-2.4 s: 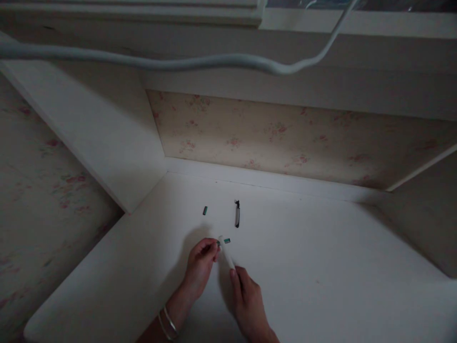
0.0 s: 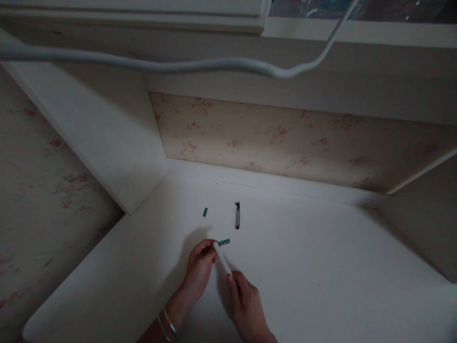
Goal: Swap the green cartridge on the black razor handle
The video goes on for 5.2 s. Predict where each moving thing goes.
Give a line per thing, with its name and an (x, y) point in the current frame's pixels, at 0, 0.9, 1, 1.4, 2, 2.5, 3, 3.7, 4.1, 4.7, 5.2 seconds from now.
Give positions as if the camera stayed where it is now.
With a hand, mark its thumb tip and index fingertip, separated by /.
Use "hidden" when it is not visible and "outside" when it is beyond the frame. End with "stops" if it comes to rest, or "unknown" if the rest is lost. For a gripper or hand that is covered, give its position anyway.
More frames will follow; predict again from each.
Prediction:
white toothbrush: (224, 264) (225, 264) (233, 260) (261, 251) (312, 241) (314, 247) stops
green razor cartridge: (224, 242) (225, 243) (222, 243) (225, 244) (226, 244) (234, 250) (245, 259) (314, 244) (321, 244) stops
left hand: (218, 245)/(218, 246) (219, 245)/(218, 246) (218, 245)/(218, 245) (219, 246)/(219, 245) (220, 248)/(220, 245) (227, 251)/(228, 250) (240, 256)/(241, 258) (234, 263)/(234, 263) (233, 265)/(233, 265) (209, 221)/(212, 215) (206, 215)/(212, 208)
right hand: (233, 276)/(228, 282) (234, 275)/(229, 282) (236, 274)/(231, 280) (267, 266)/(264, 252) (316, 253)/(314, 242) (287, 251)/(282, 244) (255, 266)/(249, 256) (319, 249)/(317, 251) (323, 248)/(323, 249) (316, 251)/(313, 253) (255, 238)/(251, 235)

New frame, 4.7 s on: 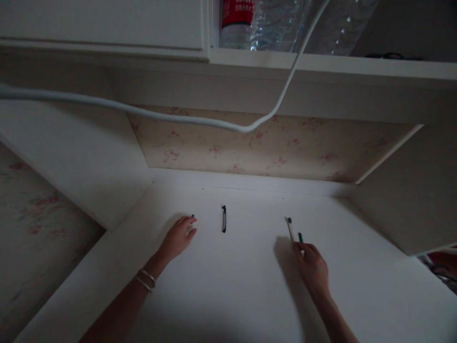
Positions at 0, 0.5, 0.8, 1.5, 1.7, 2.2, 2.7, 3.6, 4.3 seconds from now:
green razor cartridge: (193, 217) (191, 220) (195, 223) (209, 233) (213, 230) (218, 239) (223, 244) (227, 248) (228, 250)
black razor handle: (224, 219) (224, 219) (224, 218) (237, 234) (233, 251) (229, 265) (232, 274) stops
left hand: (194, 229)/(198, 222) (192, 223)/(197, 215) (193, 229)/(196, 225) (203, 237)/(207, 232) (207, 234)/(210, 230) (212, 240)/(216, 235) (217, 248)/(220, 241) (223, 254)/(226, 244) (223, 255)/(227, 245)
right hand: (293, 245)/(292, 247) (239, 239)/(236, 237) (225, 221)/(229, 213) (238, 231)/(233, 226) (232, 243)/(226, 244) (229, 254)/(226, 265) (231, 261)/(229, 275) stops

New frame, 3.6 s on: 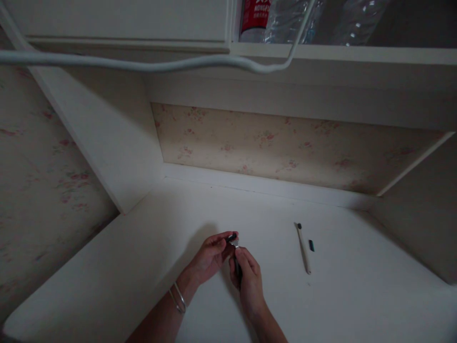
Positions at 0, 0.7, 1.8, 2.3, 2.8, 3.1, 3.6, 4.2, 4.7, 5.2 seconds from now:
right hand: (237, 250)/(234, 262) (236, 249)/(232, 262) (236, 248)/(233, 261) (236, 247)/(232, 261) (237, 247)/(232, 262) (236, 248)/(232, 263) (236, 249)/(231, 263) (234, 247)/(233, 265) (231, 252)/(223, 266) (232, 251)/(226, 266)

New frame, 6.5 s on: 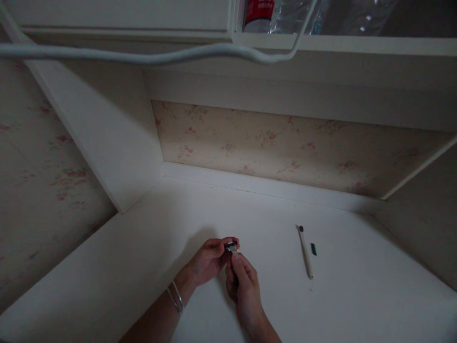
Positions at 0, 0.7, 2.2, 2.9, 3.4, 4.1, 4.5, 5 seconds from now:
left hand: (224, 248)/(230, 243) (223, 250)/(228, 243) (219, 239)/(224, 235) (224, 243)/(229, 239) (226, 246)/(232, 240) (223, 250)/(228, 243) stops
right hand: (235, 253)/(233, 271) (233, 252)/(227, 267) (231, 260)/(224, 272) (238, 252)/(235, 269) (237, 251)/(234, 267) (234, 252)/(226, 264) stops

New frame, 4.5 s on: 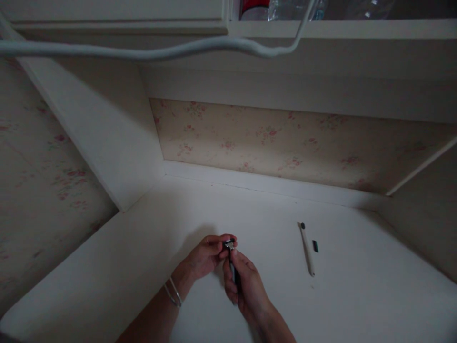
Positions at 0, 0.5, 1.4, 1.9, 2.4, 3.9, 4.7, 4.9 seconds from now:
left hand: (222, 247)/(228, 241) (222, 246)/(227, 239) (218, 248)/(224, 240) (217, 247)/(223, 242) (218, 251)/(222, 242) (220, 252)/(224, 243) (219, 248)/(223, 240) (219, 237)/(223, 229)
right hand: (233, 250)/(223, 258) (234, 248)/(225, 257) (232, 252)/(226, 265) (231, 254)/(226, 271) (230, 254)/(226, 271) (231, 252)/(223, 268) (232, 251)/(222, 261) (236, 249)/(228, 261)

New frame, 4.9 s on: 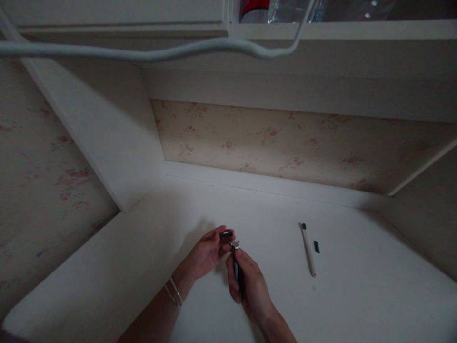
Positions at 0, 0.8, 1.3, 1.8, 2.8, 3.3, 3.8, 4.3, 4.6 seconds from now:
green razor cartridge: (226, 234) (230, 241) (230, 242) (228, 242) (228, 245) (228, 244) (228, 245) (224, 234) (225, 236)
left hand: (220, 237)/(224, 230) (225, 246)/(229, 236) (225, 249)/(230, 236) (223, 250)/(229, 238) (221, 251)/(227, 241) (220, 251)/(226, 240) (222, 252)/(227, 240) (218, 236)/(222, 231) (218, 237)/(222, 232)

